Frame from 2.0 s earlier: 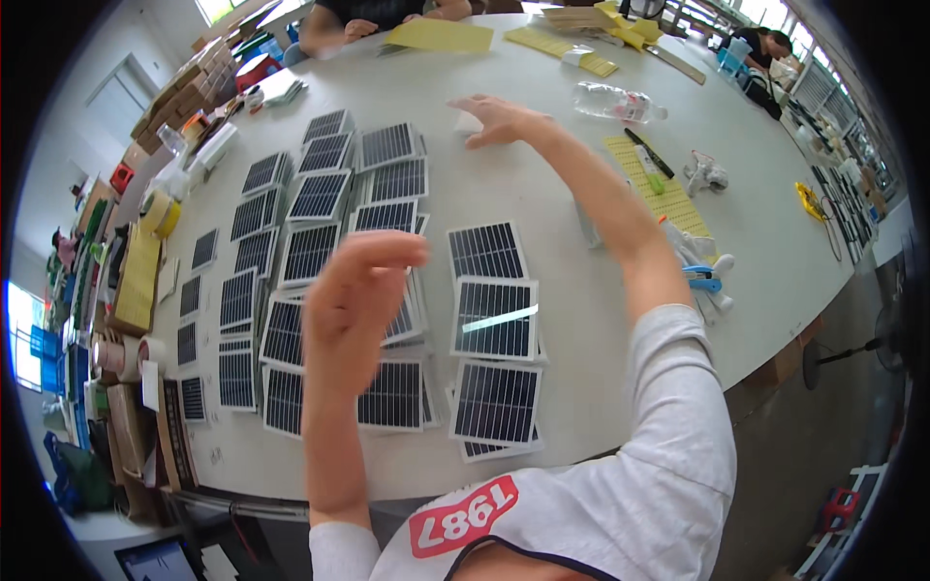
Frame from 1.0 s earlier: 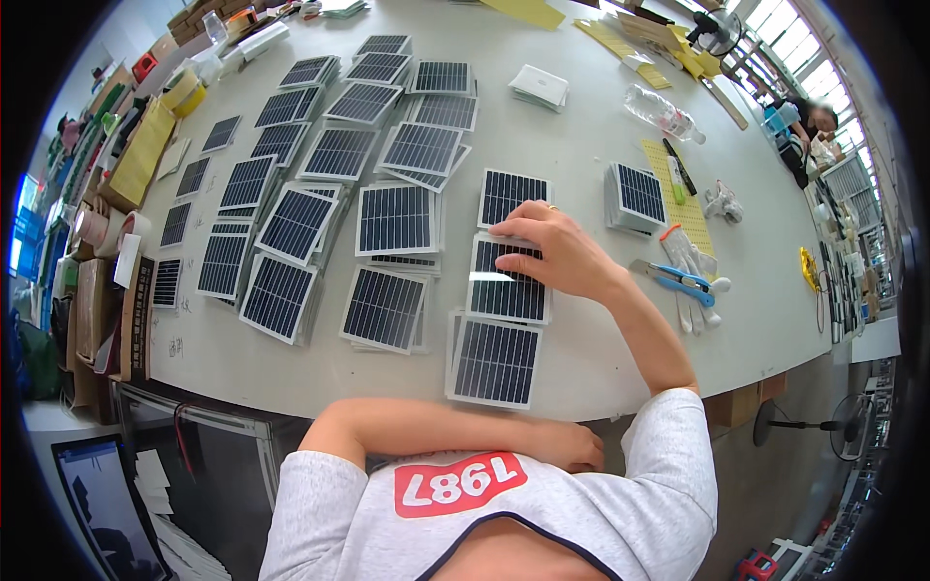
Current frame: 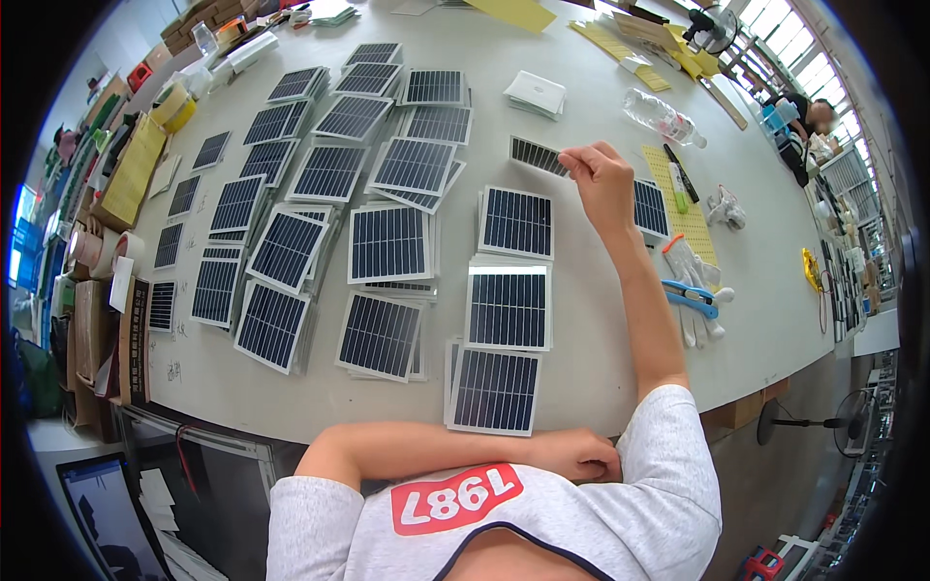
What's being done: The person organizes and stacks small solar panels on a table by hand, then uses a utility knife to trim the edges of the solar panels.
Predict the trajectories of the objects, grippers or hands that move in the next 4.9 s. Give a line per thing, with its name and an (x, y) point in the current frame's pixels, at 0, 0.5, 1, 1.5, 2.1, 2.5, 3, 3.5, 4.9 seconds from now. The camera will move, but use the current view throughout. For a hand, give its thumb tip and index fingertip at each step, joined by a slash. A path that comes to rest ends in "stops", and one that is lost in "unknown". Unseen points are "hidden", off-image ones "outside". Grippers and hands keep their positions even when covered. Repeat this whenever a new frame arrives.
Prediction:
blue utility knife: (690, 298) (690, 298) (690, 298) (665, 292) (650, 252) (494, 292) (448, 386) (539, 233) (554, 166)
small solar panel: (517, 222) (517, 222) (553, 202) (438, 150) (474, 142) (482, 154) (485, 146) (473, 146) (541, 155)
small solar panel: hidden hidden (528, 246) (528, 246) (528, 246) (528, 246) (528, 246) (528, 246) (513, 220)
left hand: (601, 474)/(611, 480) (600, 474)/(610, 480) (600, 387)/(628, 353) (446, 152)/(473, 135) (477, 171)/(484, 128) (473, 177)/(496, 123) (467, 177)/(491, 125) (463, 168)/(473, 129) (497, 221)/(492, 182)
right hand: (564, 159)/(566, 154) (544, 181)/(550, 173) (581, 183)/(579, 175) (668, 262)/(675, 237) (652, 256)/(656, 241) (519, 300)/(511, 277) (489, 357)/(480, 340) (514, 208)/(510, 212) (538, 184)/(551, 170)

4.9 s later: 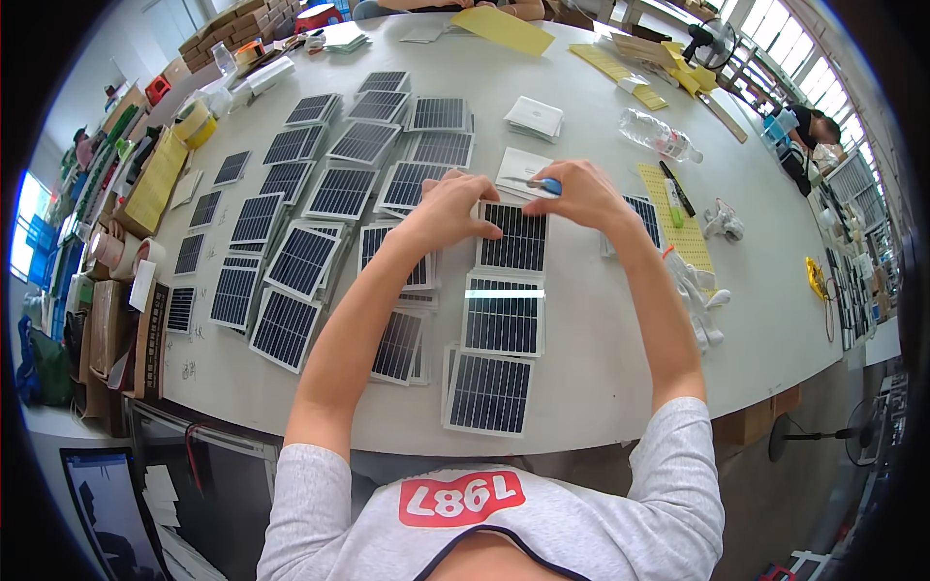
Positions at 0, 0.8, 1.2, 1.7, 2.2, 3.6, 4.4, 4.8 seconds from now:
blue utility knife: (549, 186) (589, 176) (589, 148) (564, 169) (553, 183) (602, 164) (545, 206) (577, 199)
small solar panel: (511, 237) (518, 222) (546, 149) hidden hidden hidden hidden hidden
small solar panel: hidden hidden (515, 240) (526, 201) (523, 167) hidden hidden hidden
small solar panel: hidden hidden hidden (513, 252) (515, 217) hidden hidden hidden
small solar panel: hidden hidden hidden hidden hidden (513, 247) (516, 231) (510, 192)
left hand: (497, 238)/(493, 202) (483, 204)/(490, 193) (489, 213)/(477, 181) (482, 254)/(479, 188) (478, 252)/(473, 191) (502, 234)/(481, 204) (505, 242)/(503, 209) (486, 217)/(495, 180)
right hand: (536, 204)/(548, 191) (550, 171)/(558, 165) (557, 154)/(561, 144) (540, 196)/(545, 182) (537, 200)/(540, 188) (546, 161)/(545, 156) (539, 233)/(537, 211) (528, 194)/(553, 202)

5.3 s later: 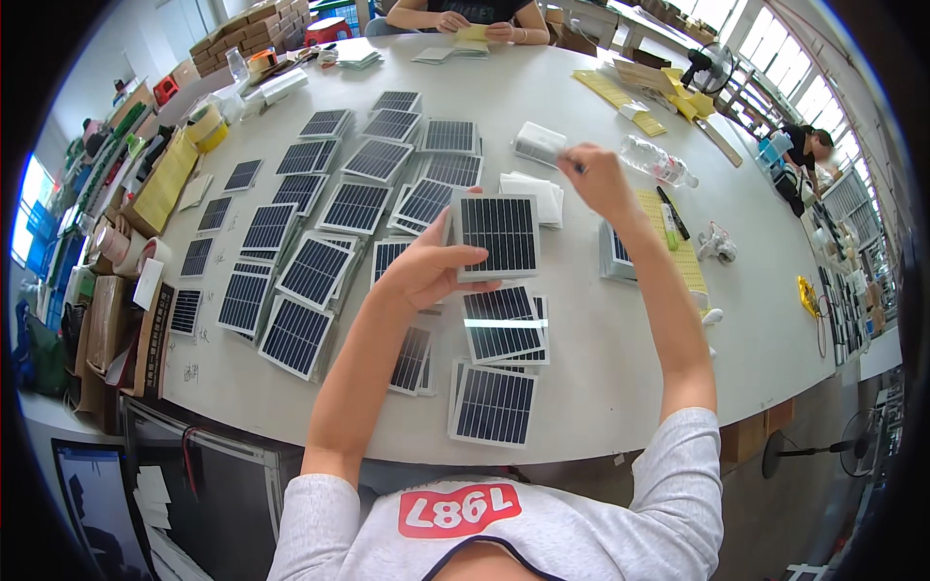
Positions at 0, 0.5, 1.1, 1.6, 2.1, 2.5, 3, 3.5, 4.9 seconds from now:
blue utility knife: (578, 166) (532, 203) (593, 197) (561, 168) (558, 192) (582, 156) (554, 175) (605, 160) (510, 196)
small solar panel: (498, 232) (491, 236) (527, 183) hidden hidden hidden hidden hidden hidden
small solar panel: hidden hidden (480, 223) (515, 203) (522, 187) hidden hidden hidden hidden
small solar panel: hidden hidden hidden (456, 212) (465, 228) (520, 183) (523, 196) hidden hidden
small solar panel: hidden hidden hidden hidden (448, 188) (444, 208) (460, 218) (541, 150) hidden
left hand: (485, 258)/(481, 200) (471, 235)/(472, 206) (458, 223)/(456, 197) (445, 208)/(445, 193) (453, 229)/(445, 199) (437, 211)/(439, 194) (448, 222)/(440, 195) (421, 199)/(434, 201) (436, 207)/(440, 199)
right hand: (561, 162)/(565, 163) (513, 222)/(508, 185) (555, 188)/(561, 187) (539, 198)/(533, 172) (535, 202)/(534, 178) (547, 185)/(541, 167) (525, 185)/(530, 172) (567, 144)/(569, 149) (496, 209)/(492, 168)

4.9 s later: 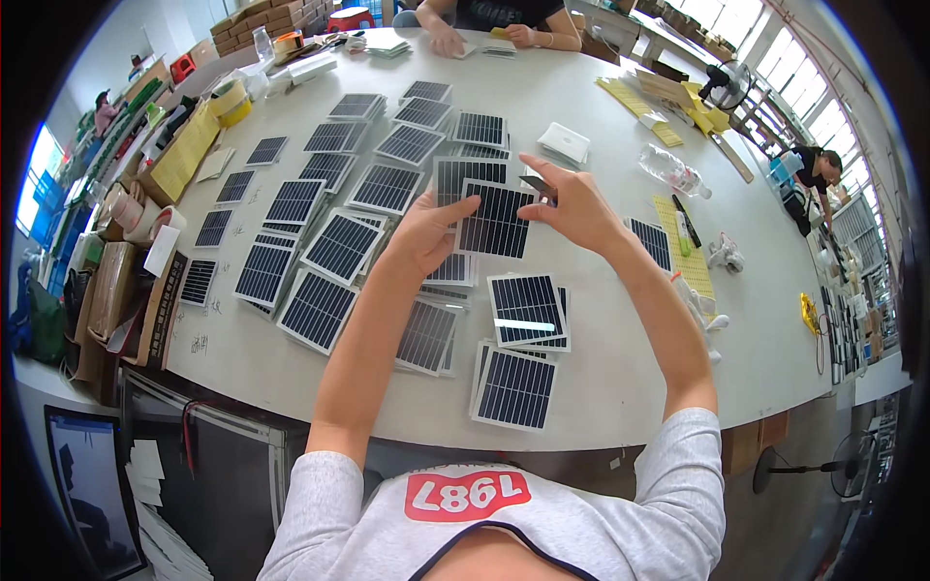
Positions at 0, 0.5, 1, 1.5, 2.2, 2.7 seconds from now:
blue utility knife: (543, 189) (630, 203) (581, 235) (560, 336) (633, 333) (577, 376)
small solar panel: (494, 219) (554, 184) (561, 185) (570, 188) stops
small solar panel: (465, 179) (476, 190) (494, 185) (506, 180) (525, 203) (551, 204)
left hand: (472, 193)/(475, 186) (465, 186)/(464, 184) (491, 201)/(505, 169) (486, 197)/(512, 165) (514, 215)/(523, 177) (514, 227)/(556, 193)
right hand: (529, 200)/(527, 160) (574, 176)/(587, 178) (537, 137)/(542, 201) (464, 270)/(513, 329) (574, 277)/(590, 328) (491, 304)/(528, 354)

